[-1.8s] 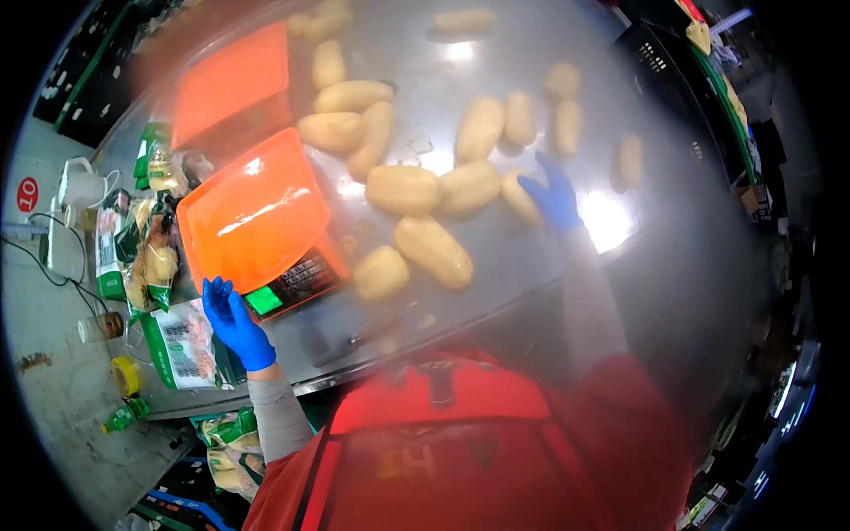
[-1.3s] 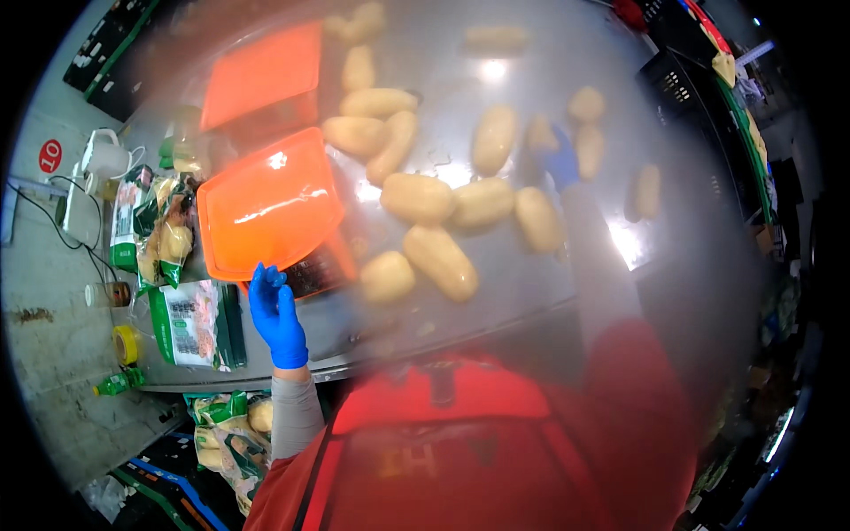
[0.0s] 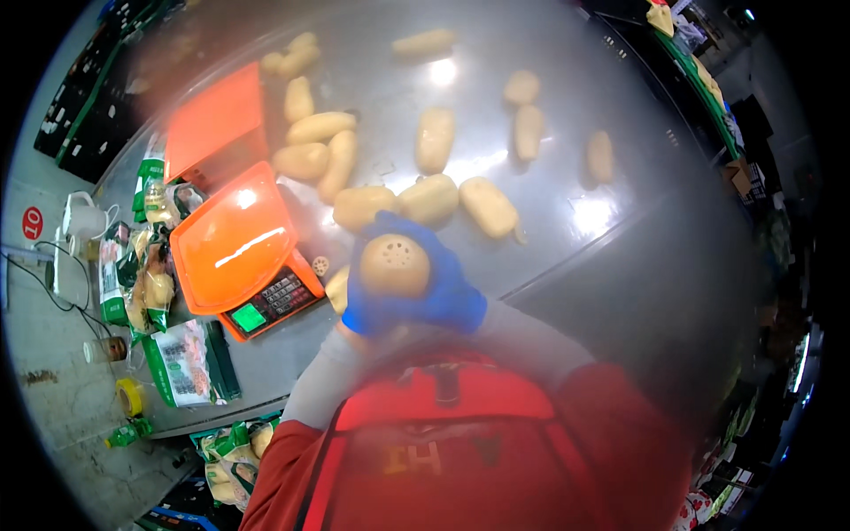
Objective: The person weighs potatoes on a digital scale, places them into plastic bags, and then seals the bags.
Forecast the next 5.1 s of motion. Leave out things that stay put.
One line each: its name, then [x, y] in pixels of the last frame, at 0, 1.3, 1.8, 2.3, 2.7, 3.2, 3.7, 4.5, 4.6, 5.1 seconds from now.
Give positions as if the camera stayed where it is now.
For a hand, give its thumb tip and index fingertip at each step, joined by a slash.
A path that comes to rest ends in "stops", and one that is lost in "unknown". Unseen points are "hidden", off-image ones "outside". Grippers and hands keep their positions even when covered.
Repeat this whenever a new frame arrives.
thick oblong pale potato: [394, 265] [339, 261] [303, 293] [284, 290] [208, 269] [212, 243] [231, 243] stops
slender long pale potato: [529, 133] [521, 127] [542, 117] [488, 162] [457, 210] [455, 248] [443, 261] stops
short round pale potato: [340, 289] [340, 289] [340, 289] [340, 289] [340, 289] [340, 289] [346, 296] [265, 244] stops
left hand: [380, 260]/[405, 236] [313, 279]/[356, 257] [301, 308]/[309, 284] [270, 316]/[283, 288] [213, 283]/[208, 271] [231, 245]/[200, 246] [223, 270]/[191, 264] [269, 373]/[261, 366] [270, 375]/[262, 368] [251, 387]/[237, 382]
right hand: [395, 289]/[394, 227] [494, 138]/[519, 116] [527, 132]/[545, 126] [474, 200]/[496, 166] [462, 239]/[468, 204] [463, 268]/[474, 231] [367, 300]/[330, 270] [290, 238]/[237, 246] [290, 239]/[238, 239] [318, 238]/[302, 216]

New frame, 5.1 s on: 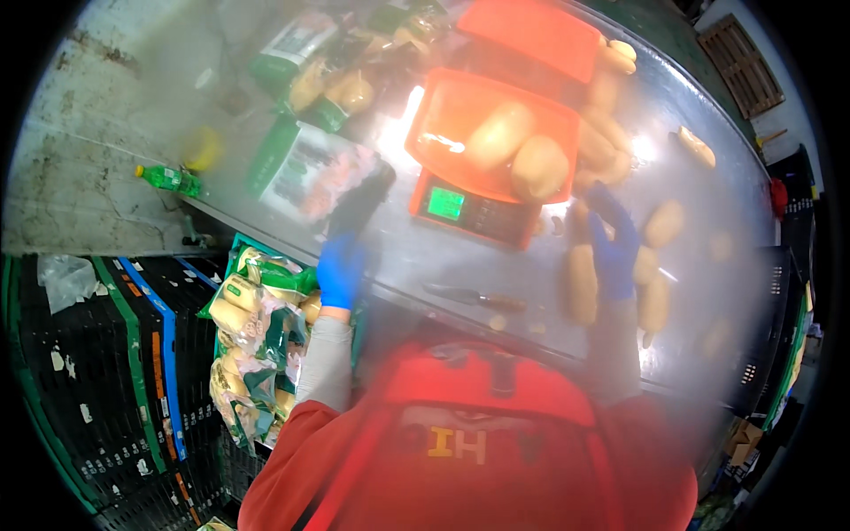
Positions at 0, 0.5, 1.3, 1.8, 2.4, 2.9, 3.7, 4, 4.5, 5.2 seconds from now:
thick oblong pale potato: [501, 135] [480, 144] [438, 162] [380, 235] [354, 209] [357, 193] [333, 189] [321, 184] [308, 183] [310, 185]
green printed clear plastic bag: [320, 177] [318, 173] [318, 172] [326, 172] [361, 184] [356, 191] [350, 198] [351, 201] [345, 198] [357, 199]
left hand: [361, 248]/[351, 232] [351, 219]/[349, 213] [363, 219]/[356, 217] [360, 213]/[358, 209] [409, 224]/[404, 226] [345, 218]/[346, 222] [370, 229]/[379, 234] [377, 236]/[384, 235] [370, 234]/[374, 240] [366, 250]/[366, 234]
right hand: [590, 217]/[596, 191] [483, 149]/[461, 122] [459, 200]/[471, 143] [396, 259]/[386, 212] [405, 226]/[399, 210] [389, 194]/[375, 192] [363, 216]/[358, 194] [367, 223]/[354, 202] [361, 224]/[350, 205] [527, 175]/[550, 144]

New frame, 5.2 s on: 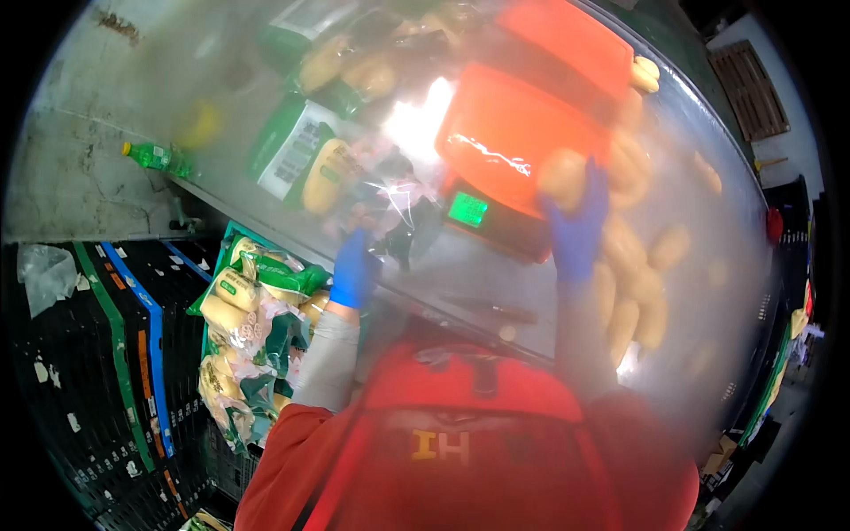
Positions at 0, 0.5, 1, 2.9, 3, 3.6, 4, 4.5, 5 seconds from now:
thick oblong pale potato: [327, 174] [327, 174] [327, 174] [327, 174] [327, 174] [327, 174] [300, 218] [300, 225] [337, 211]
short round pale potato: [563, 179] [450, 188] [399, 220] [406, 254] [404, 248] [373, 215] [356, 224] [345, 234] [359, 184]
green printed clear plastic bag: [368, 194] [359, 195] [355, 195] [359, 203] [357, 201] [355, 203] [348, 225] [345, 227] [336, 167]
left hand: [372, 248]/[372, 230] [378, 229]/[397, 224] [376, 229]/[397, 216] [377, 268]/[389, 261] [377, 268]/[389, 264] [378, 271]/[390, 278] [393, 266]/[402, 259] [392, 268]/[402, 260] [272, 171]/[291, 189]
right hand: [557, 191]/[585, 164] [499, 195]/[512, 156] [401, 244]/[401, 186] [408, 235]/[398, 226] [408, 233]/[396, 225] [383, 244]/[370, 230] [362, 242]/[353, 224] [370, 251]/[363, 240] [496, 196]/[488, 161]

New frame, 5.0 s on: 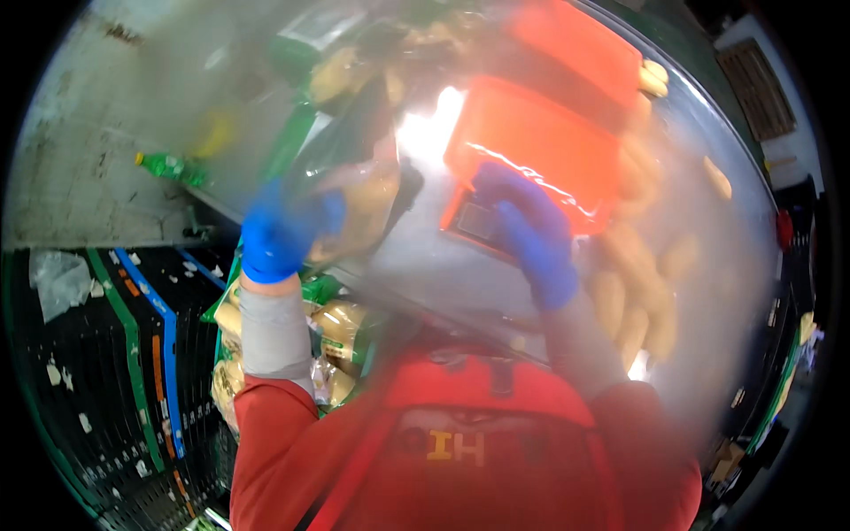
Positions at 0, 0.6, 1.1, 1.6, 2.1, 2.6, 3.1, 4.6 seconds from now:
thick oblong pale potato: [348, 228] [416, 64] [396, 50] [420, 57] stops
slender long pale potato: [631, 337] [631, 337] [631, 337] [631, 337] [633, 340] [671, 353] [651, 343] [542, 150]
green printed clear plastic bag: [345, 189] [410, 50] [387, 41] [425, 49] stops
left hand: [284, 189]/[303, 205] [377, 17]/[390, 18] [389, 60]/[371, 35] [494, 214]/[502, 201] [530, 294]/[539, 283] [554, 310]/[562, 298] [625, 366]/[645, 293] [458, 179]/[437, 145]
right hand: [503, 211]/[495, 176] [647, 350]/[648, 339] [637, 366]/[652, 361] [587, 325]/[620, 305] [594, 326]/[628, 313] [657, 372]/[658, 327] [616, 369]/[635, 312] [634, 293]/[660, 263]

